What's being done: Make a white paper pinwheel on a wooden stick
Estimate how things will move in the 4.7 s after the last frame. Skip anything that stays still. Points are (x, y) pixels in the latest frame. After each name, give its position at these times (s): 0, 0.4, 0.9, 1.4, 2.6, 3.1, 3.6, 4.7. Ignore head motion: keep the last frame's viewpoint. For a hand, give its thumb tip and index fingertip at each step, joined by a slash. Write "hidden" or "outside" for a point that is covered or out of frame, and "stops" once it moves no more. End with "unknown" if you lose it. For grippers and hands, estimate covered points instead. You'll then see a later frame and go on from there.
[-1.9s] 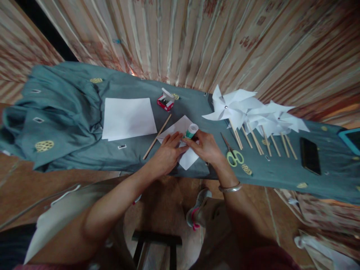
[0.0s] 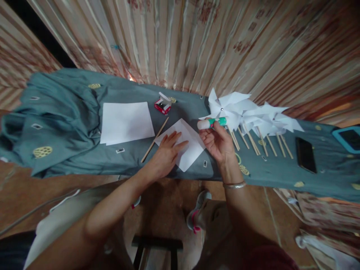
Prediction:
green and white glue stick: (214, 123) (194, 128) (184, 134) (179, 134) (147, 128) (151, 129) (155, 130) (155, 130)
white glue stick cap: hidden (164, 137) (165, 134) (166, 128) (147, 115) (154, 118) (161, 121) (161, 121)
left hand: (175, 153)/(189, 145) (164, 132)/(169, 124) (164, 132)/(167, 123) (171, 129)/(169, 119) (151, 120)/(143, 110) (159, 127)/(161, 120) (177, 167)/(184, 156) (186, 163)/(185, 158)
right hand: (212, 121)/(203, 120) (196, 126)/(189, 125) (180, 136)/(181, 130) (179, 141)/(178, 132) (203, 136)/(200, 133) (217, 140)/(213, 134) (190, 172)/(188, 154) (191, 154)/(188, 154)

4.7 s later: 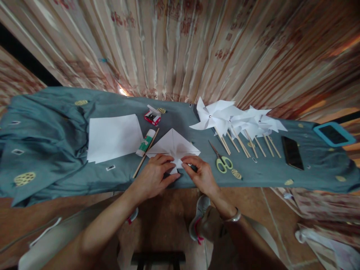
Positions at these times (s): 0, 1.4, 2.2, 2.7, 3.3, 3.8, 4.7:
left hand: (179, 175)/(177, 169) (173, 169)/(179, 164) (173, 169)/(178, 165) (173, 169)/(179, 166) (173, 170)/(178, 166) (173, 169)/(179, 166) (169, 169)/(179, 163)
right hand: (184, 164)/(181, 165) (183, 157)/(179, 158) (183, 158)/(179, 158) (182, 158)/(178, 159) (181, 161)/(175, 156) (181, 161)/(174, 155) (194, 149)/(191, 142)

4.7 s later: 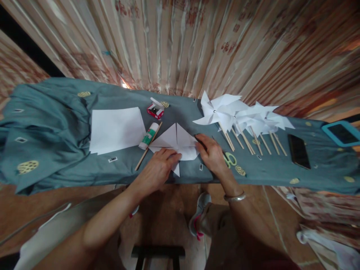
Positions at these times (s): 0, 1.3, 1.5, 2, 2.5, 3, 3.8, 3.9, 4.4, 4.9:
white square pinwheel paper: (177, 147) (189, 146) (193, 149) (191, 155) stops
left hand: (172, 163)/(182, 157) (172, 156)/(178, 149) (175, 164)/(177, 149) (169, 156)/(176, 149) (175, 162)/(178, 160) (178, 164)/(179, 162) (173, 161)/(177, 155) (170, 161)/(174, 155) (174, 157)/(178, 154) (181, 157)/(189, 155)
right hand: (197, 143)/(194, 137) (203, 144)/(203, 143) (208, 153)/(210, 141) (203, 173)/(196, 168) (186, 181)/(185, 168) (181, 186)/(182, 166) (215, 172)/(205, 156) (213, 175)/(203, 159) (198, 177)/(192, 172) (197, 174)/(192, 174)

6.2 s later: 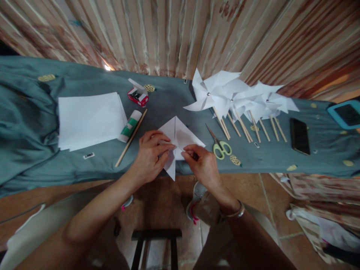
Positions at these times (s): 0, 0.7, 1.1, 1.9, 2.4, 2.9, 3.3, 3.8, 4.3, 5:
left hand: (168, 150)/(177, 149) (174, 154)/(179, 149) (174, 155)/(179, 149) (175, 147)/(179, 149) (168, 149)/(171, 145) (169, 156)/(173, 152) (168, 156)/(173, 152) (160, 158)/(163, 136) (151, 137)/(160, 116) (164, 162)/(175, 163)
right hand: (184, 153)/(183, 151) (183, 153)/(182, 151) (184, 152)/(182, 151) (182, 154)/(175, 154) (183, 153)/(177, 148) (183, 155)/(173, 147) (183, 153)/(173, 146) (195, 144)/(191, 132) (194, 160)/(190, 155) (189, 168)/(182, 166)

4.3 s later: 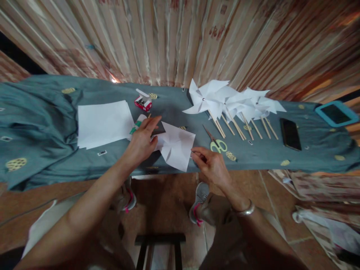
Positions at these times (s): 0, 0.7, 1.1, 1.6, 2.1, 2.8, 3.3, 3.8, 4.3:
left hand: (155, 136)/(162, 118) (166, 158)/(176, 158) (166, 152)/(174, 148) (165, 153)/(173, 150) (166, 154)/(171, 150) (168, 153)/(173, 147) (169, 153)/(174, 148) (170, 152)/(175, 150) (173, 151)/(173, 152)
right hand: (193, 155)/(189, 151) (189, 163)/(183, 161) (183, 153)/(177, 152) (179, 150)/(179, 138) (178, 148)/(178, 138) (178, 148)/(178, 137) (178, 147)/(178, 138) (180, 150)/(175, 147) (181, 156)/(174, 148)

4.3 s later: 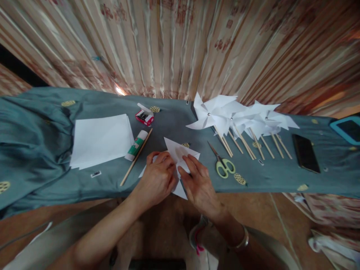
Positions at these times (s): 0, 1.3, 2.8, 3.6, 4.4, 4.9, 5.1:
white square pinwheel paper: (177, 165) (176, 165) (177, 164) (178, 165) (179, 174) stops
left hand: (176, 173)/(176, 174) (173, 174)/(176, 173) (174, 174)/(177, 171) (173, 173)/(178, 172) (165, 177)/(167, 152) (160, 158)/(169, 135) (168, 166)/(175, 157)
right hand: (185, 178)/(177, 169) (184, 167)/(186, 169) (178, 170)/(181, 175) (189, 152)/(188, 150) (200, 176)/(202, 173) (197, 188)/(195, 188) (200, 186)/(194, 180)

